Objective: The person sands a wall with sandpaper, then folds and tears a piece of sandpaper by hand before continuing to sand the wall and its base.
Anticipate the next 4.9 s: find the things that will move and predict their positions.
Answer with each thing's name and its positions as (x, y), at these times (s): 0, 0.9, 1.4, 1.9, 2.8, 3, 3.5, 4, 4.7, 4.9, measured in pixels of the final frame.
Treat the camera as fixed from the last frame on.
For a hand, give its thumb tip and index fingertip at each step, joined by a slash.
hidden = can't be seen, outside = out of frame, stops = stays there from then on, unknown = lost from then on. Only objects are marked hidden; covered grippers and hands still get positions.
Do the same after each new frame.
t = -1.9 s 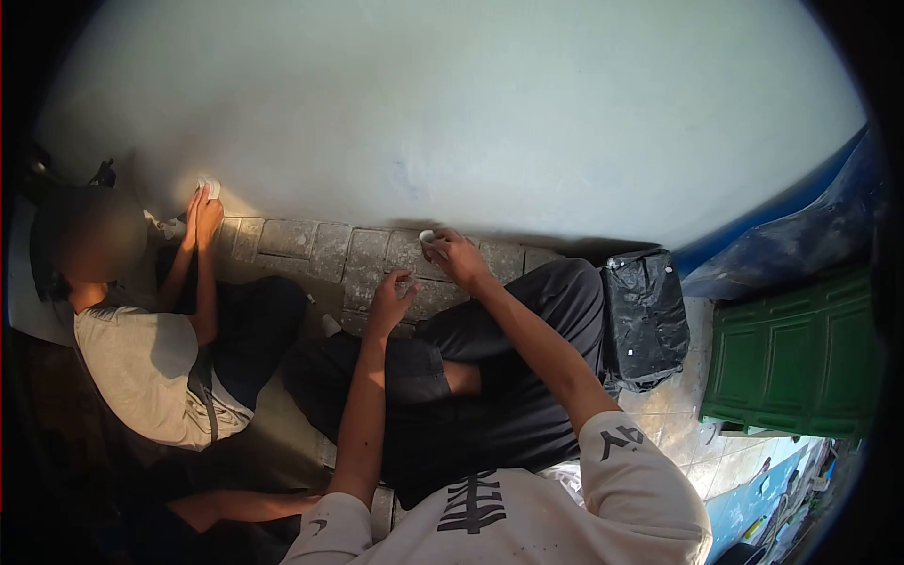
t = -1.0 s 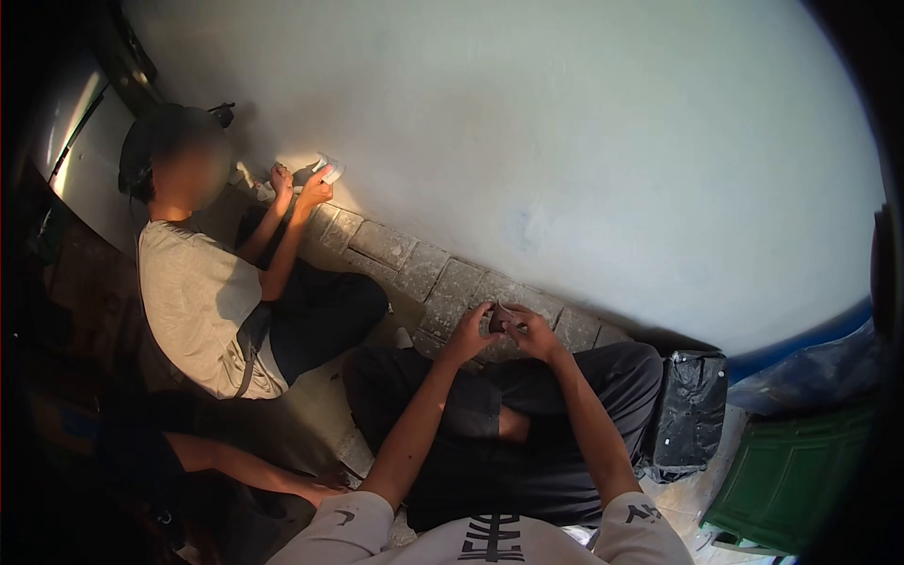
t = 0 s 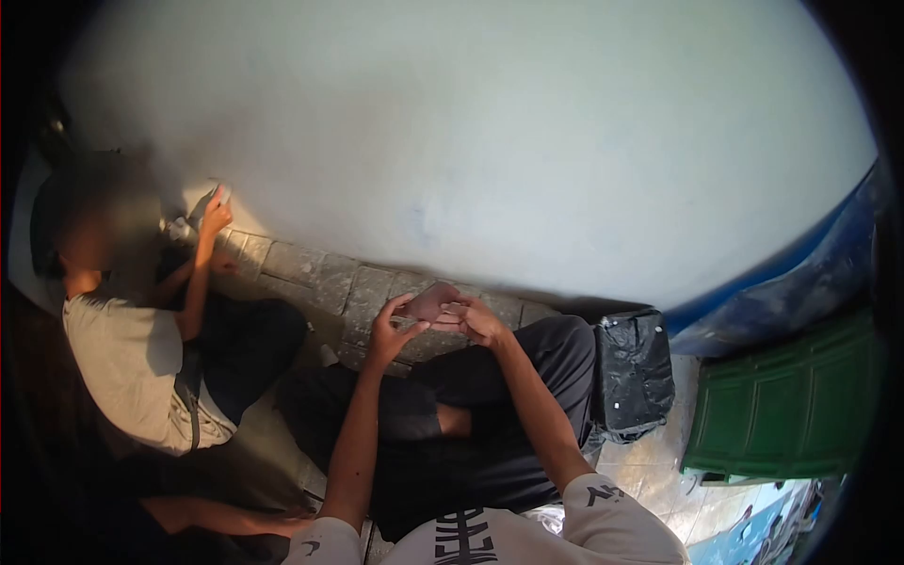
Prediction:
reddish-brown sandpaper sheet: (432, 304) (494, 295) (488, 290) (489, 292) (501, 288) (503, 286) (494, 282) (502, 283) (495, 289) (492, 287)
left hand: (427, 326)/(412, 299) (409, 309)/(408, 302) (406, 310)/(405, 301) (404, 308)/(403, 296) (406, 309)/(409, 302) (406, 310)/(409, 302) (405, 307)/(408, 300) stops
right hand: (446, 303)/(439, 301) (498, 291)/(496, 289) (493, 286)/(492, 288) (498, 286)/(495, 286) (515, 287)/(512, 279) (518, 289)/(515, 279) (512, 285)/(506, 274) (516, 282)/(512, 274) (509, 286)/(504, 281) (506, 284)/(499, 279)

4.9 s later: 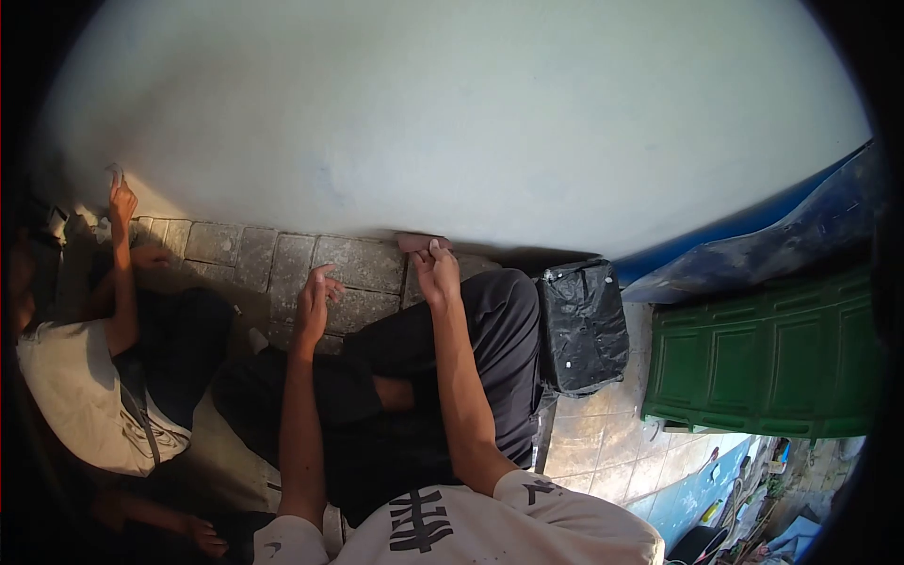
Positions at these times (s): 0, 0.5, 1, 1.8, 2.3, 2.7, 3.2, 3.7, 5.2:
left hand: (319, 273)/(334, 266) (322, 273)/(337, 269) (326, 277)/(343, 278) (333, 281)/(345, 288) (329, 279)/(336, 276) stops

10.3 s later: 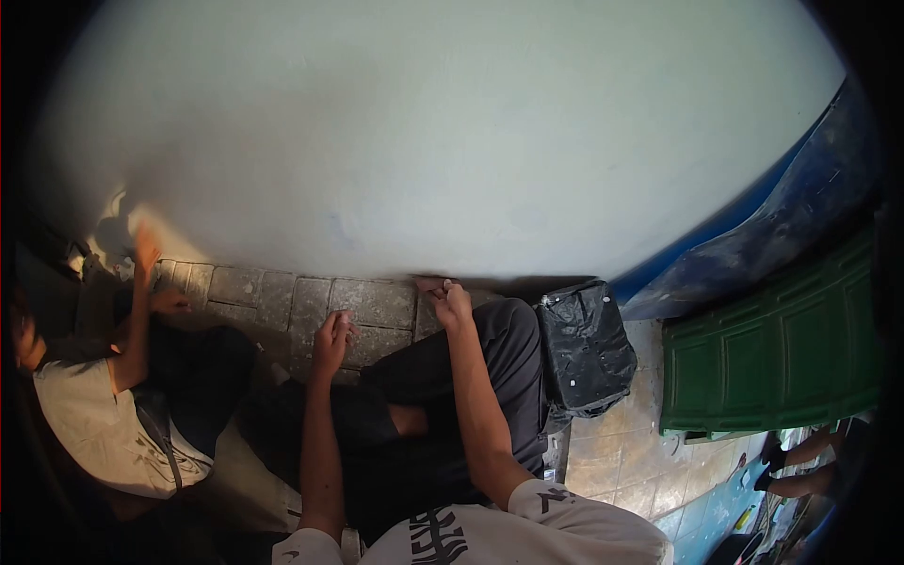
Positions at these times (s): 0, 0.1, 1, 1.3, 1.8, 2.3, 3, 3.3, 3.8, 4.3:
small gray sandpaper scrap: (343, 325) (343, 327) (344, 327) (345, 331) (349, 340) (351, 342) hidden hidden hidden hidden
left hand: (344, 317)/(353, 315) (345, 318)/(353, 316) (346, 318)/(354, 318) (349, 321)/(356, 321) (356, 334)/(358, 335) (356, 337)/(358, 337) (356, 338)/(357, 338) stops

